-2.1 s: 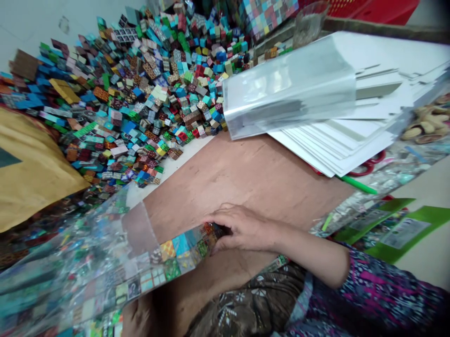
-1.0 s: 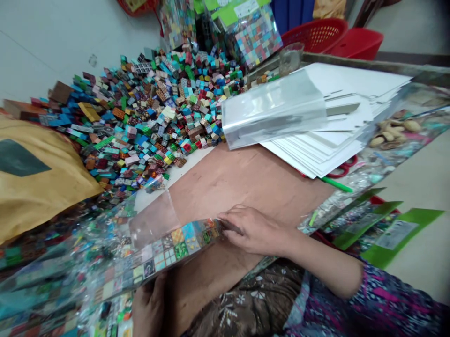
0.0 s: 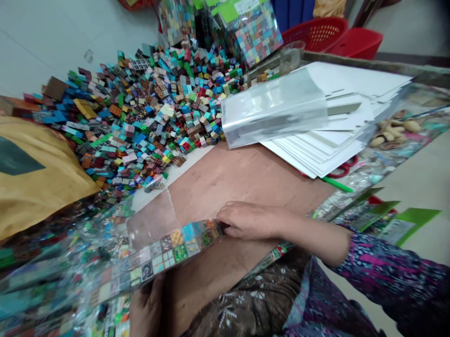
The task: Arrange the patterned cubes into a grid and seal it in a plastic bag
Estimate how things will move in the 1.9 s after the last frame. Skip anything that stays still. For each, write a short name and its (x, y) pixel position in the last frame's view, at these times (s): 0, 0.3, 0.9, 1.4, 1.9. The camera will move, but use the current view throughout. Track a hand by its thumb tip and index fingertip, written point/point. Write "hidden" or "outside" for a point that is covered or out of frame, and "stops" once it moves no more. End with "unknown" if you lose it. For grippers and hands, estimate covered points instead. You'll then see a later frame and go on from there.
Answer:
patterned cube grid in a clear plastic bag: (159, 255) (160, 256) (162, 256) (158, 259) (170, 258)
left hand: (162, 272)/(163, 273) (162, 272)/(164, 273) (163, 271)/(166, 272) (161, 275)/(159, 274) (156, 284)/(156, 278)
right hand: (226, 229)/(225, 231) (216, 221)/(209, 222) (219, 221)/(211, 223) (216, 240)/(210, 229) (220, 239)/(207, 231)

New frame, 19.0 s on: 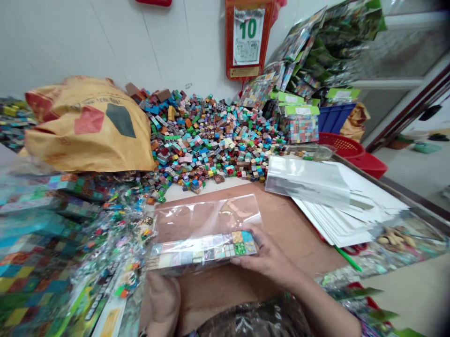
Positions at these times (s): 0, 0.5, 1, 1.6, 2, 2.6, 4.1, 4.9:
left hand: (168, 253)/(173, 235) (140, 270)/(150, 244) (169, 268)/(162, 246) (178, 274)/(170, 248) (172, 279)/(164, 240) (138, 252)/(134, 248) (151, 257)/(156, 252) (146, 257)/(152, 246)
right hand: (234, 263)/(234, 236) (236, 267)/(235, 234) (236, 265)/(235, 234) (238, 260)/(231, 234) (245, 269)/(232, 224) (248, 237)/(240, 234) (248, 240)/(239, 239) (247, 250)/(238, 225)

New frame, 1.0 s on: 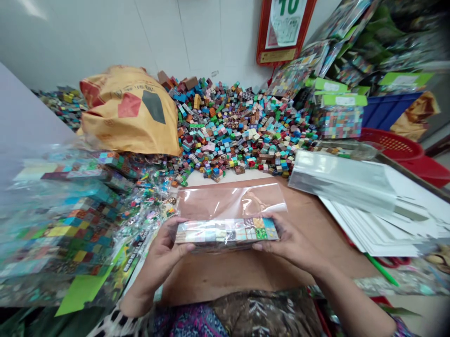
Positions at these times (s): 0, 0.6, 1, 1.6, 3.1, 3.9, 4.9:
left hand: (192, 240)/(185, 220) (199, 247)/(192, 224) (194, 249)/(188, 216) (170, 219)/(167, 216) (179, 227)/(182, 224) (174, 227)/(178, 219) (188, 239)/(183, 219)
right hand: (255, 248)/(255, 220) (255, 245)/(250, 220) (264, 253)/(252, 211) (272, 222)/(263, 219) (269, 227)/(260, 224) (267, 236)/(259, 212) (256, 238)/(253, 216)

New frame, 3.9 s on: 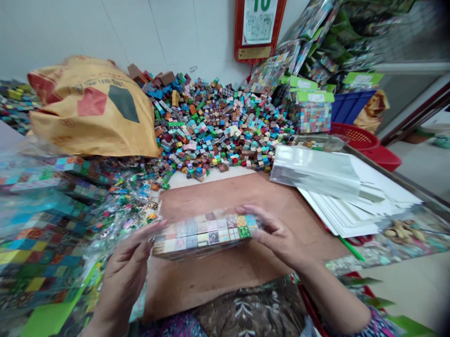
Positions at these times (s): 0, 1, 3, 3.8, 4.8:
left hand: (150, 238)/(156, 228) (169, 248)/(164, 226) stops
right hand: (250, 234)/(241, 211) (240, 238)/(237, 216) (247, 234)/(243, 233) (249, 234)/(241, 234) (250, 236)/(250, 230)

